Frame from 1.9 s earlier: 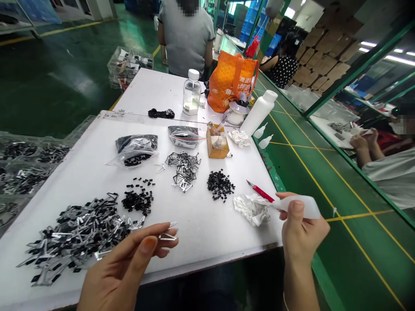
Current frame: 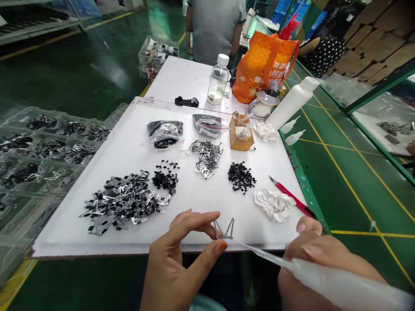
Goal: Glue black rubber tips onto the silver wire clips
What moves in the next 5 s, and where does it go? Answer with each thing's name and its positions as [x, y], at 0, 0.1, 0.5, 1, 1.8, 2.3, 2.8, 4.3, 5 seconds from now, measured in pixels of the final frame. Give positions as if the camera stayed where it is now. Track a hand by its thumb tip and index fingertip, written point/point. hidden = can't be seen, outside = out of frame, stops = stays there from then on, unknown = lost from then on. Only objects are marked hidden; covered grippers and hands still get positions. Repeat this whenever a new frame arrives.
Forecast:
translucent glue bottle with long nozzle: [337, 286] [331, 281] [327, 274] [324, 273] [322, 270] [323, 270] [323, 269] [334, 262] [337, 266]
right hand: [338, 283]/[277, 254] [355, 302]/[271, 252] [365, 296]/[287, 247] [363, 293]/[285, 246] [361, 301]/[285, 243] [359, 303]/[283, 247] [359, 303]/[283, 246] [379, 293]/[301, 243] [379, 292]/[304, 245]

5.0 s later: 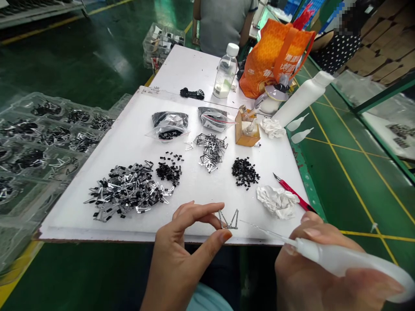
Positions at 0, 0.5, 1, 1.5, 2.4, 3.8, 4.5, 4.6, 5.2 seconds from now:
translucent glue bottle with long nozzle: [345, 262] [340, 262] [338, 259] [337, 255] [334, 252] hidden [255, 207] [261, 209] [270, 215]
silver W-shaped wire clip: [229, 220] [229, 220] [228, 219] [228, 219] [226, 219] [196, 232] [202, 210] [205, 210] [212, 212]
left hand: [226, 225]/[223, 209] [225, 226]/[221, 208] [226, 225]/[222, 210] [224, 222]/[221, 207] [224, 223]/[221, 209] [194, 236]/[194, 209] [200, 213]/[197, 200] [202, 213]/[199, 199] [208, 214]/[210, 199]
right hand: [388, 289]/[310, 240] [382, 290]/[301, 241] [379, 278]/[304, 238] [373, 267]/[304, 234] [376, 265]/[305, 235] [182, 176]/[180, 173] [239, 194]/[233, 189] [244, 199]/[239, 195] [255, 213]/[256, 208]

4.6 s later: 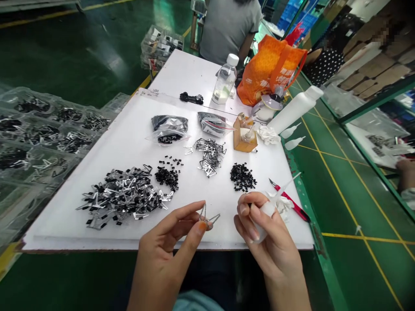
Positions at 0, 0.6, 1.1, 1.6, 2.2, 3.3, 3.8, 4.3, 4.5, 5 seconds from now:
translucent glue bottle with long nozzle: [265, 216] [273, 222] [271, 230] [261, 242] [261, 242] [263, 236] [264, 236] [275, 142] [264, 134] [298, 219]
silver W-shaped wire clip: [209, 217] [216, 218] [225, 226] [232, 229] [235, 231] [237, 230] [237, 234] [228, 235] [223, 241] [218, 226]
black rubber tip: hidden [259, 216] [253, 224] [236, 233] [235, 235] [236, 232] [234, 236] [222, 232] [216, 233] [211, 224]
left hand: [206, 220]/[202, 205] [212, 220]/[214, 205] [218, 228]/[228, 221] [221, 234]/[232, 231] [223, 238]/[234, 235] [225, 237]/[237, 235] [225, 238]/[235, 239] [218, 229]/[219, 236] [219, 231]/[213, 238] [210, 223]/[210, 229]
right hand: [248, 205]/[242, 202] [258, 220]/[259, 214] [252, 225]/[257, 224] [236, 234]/[237, 235] [233, 233]/[234, 238] [240, 228]/[243, 214] [238, 229]/[235, 232] [261, 131]/[257, 126] [247, 127]/[248, 133] [314, 189]/[298, 200]

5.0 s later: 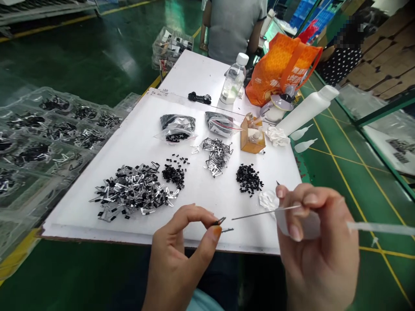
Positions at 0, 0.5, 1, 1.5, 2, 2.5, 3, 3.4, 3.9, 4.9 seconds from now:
translucent glue bottle with long nozzle: [308, 224] [300, 233] [291, 133] [262, 226] [264, 229] [262, 225] [268, 202] [280, 219] [273, 235] [268, 236]
silver W-shaped wire clip: [222, 225] [225, 226] [223, 233] [230, 234] [237, 243] [237, 234] [222, 220] [222, 216] stops
black rubber tip: [216, 224] [220, 226] hidden hidden hidden [230, 226] [212, 216] stops
black rubber tip: hidden hidden hidden hidden hidden hidden hidden hidden [261, 219] [253, 222]
thin metal needle: [266, 213] [262, 217] [268, 121] hidden hidden hidden hidden hidden hidden hidden
left hand: [215, 223]/[215, 229] [217, 227]/[221, 233] [222, 219]/[213, 226] [229, 225]/[228, 233] [227, 221]/[229, 237] [234, 227]/[231, 213] [218, 215]/[217, 203] [221, 217]/[211, 199] [225, 220]/[218, 202] [223, 220]/[218, 201]
right hand: [327, 193]/[309, 204] [320, 203]/[303, 213] [275, 123]/[273, 122] [234, 226]/[231, 225] [238, 227]/[237, 228] [244, 212]/[235, 213] [252, 196]/[252, 199] [263, 199]/[257, 198] [263, 214]/[257, 215] [252, 223]/[253, 220]

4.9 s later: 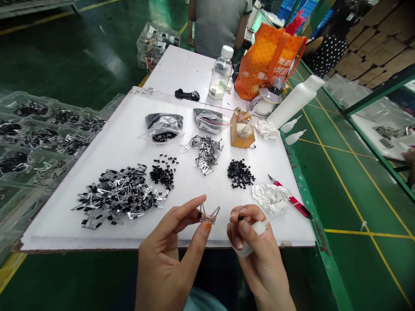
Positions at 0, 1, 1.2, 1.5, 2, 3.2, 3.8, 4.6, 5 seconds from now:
translucent glue bottle with long nozzle: [255, 232] [253, 241] [254, 240] [254, 239] [253, 235] [294, 210] [297, 212] [232, 161] [217, 171]
silver W-shaped wire clip: [209, 214] [226, 226] [227, 226] [228, 226] [220, 225] [208, 216] [212, 219] hidden hidden
black rubber tip: [199, 214] hidden hidden hidden [212, 230] [198, 217] [202, 219] hidden hidden
black rubber tip: [241, 218] [228, 230] [228, 229] [227, 227] [225, 223] [215, 218] [219, 220] hidden hidden
thin metal needle: hidden hidden hidden hidden hidden [257, 203] [282, 189] hidden hidden
left hand: [210, 219]/[204, 200] [208, 239]/[223, 220] [208, 238]/[226, 221] [208, 235]/[230, 219] [209, 231]/[222, 212] [200, 220]/[203, 205] [206, 220]/[206, 207] [108, 200]/[106, 192] [106, 203]/[99, 190]
right hand: [239, 220]/[240, 216] [224, 231]/[233, 231] [226, 229]/[234, 231] [225, 228]/[237, 230] [232, 223]/[239, 205] [308, 174]/[290, 186] [314, 181]/[294, 189] [219, 159]/[218, 159] [205, 172]/[206, 173]

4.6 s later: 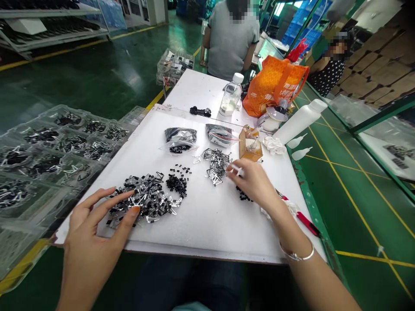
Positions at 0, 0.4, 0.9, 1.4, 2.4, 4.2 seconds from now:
translucent glue bottle with long nozzle: [242, 174] [227, 183] [253, 189] [255, 225] [291, 235] hidden
silver W-shaped wire clip: hidden hidden [232, 183] [226, 212] [210, 206] [237, 231]
left hand: [136, 202]/[133, 195] [134, 205]/[128, 193] [212, 214]/[214, 197] [228, 215]/[226, 200] [212, 211]/[204, 193] [231, 234]/[234, 218]
right hand: [230, 171]/[229, 171] [216, 182]/[217, 184] [234, 178]/[234, 188] [238, 210]/[232, 215] [283, 232]/[283, 215] unknown

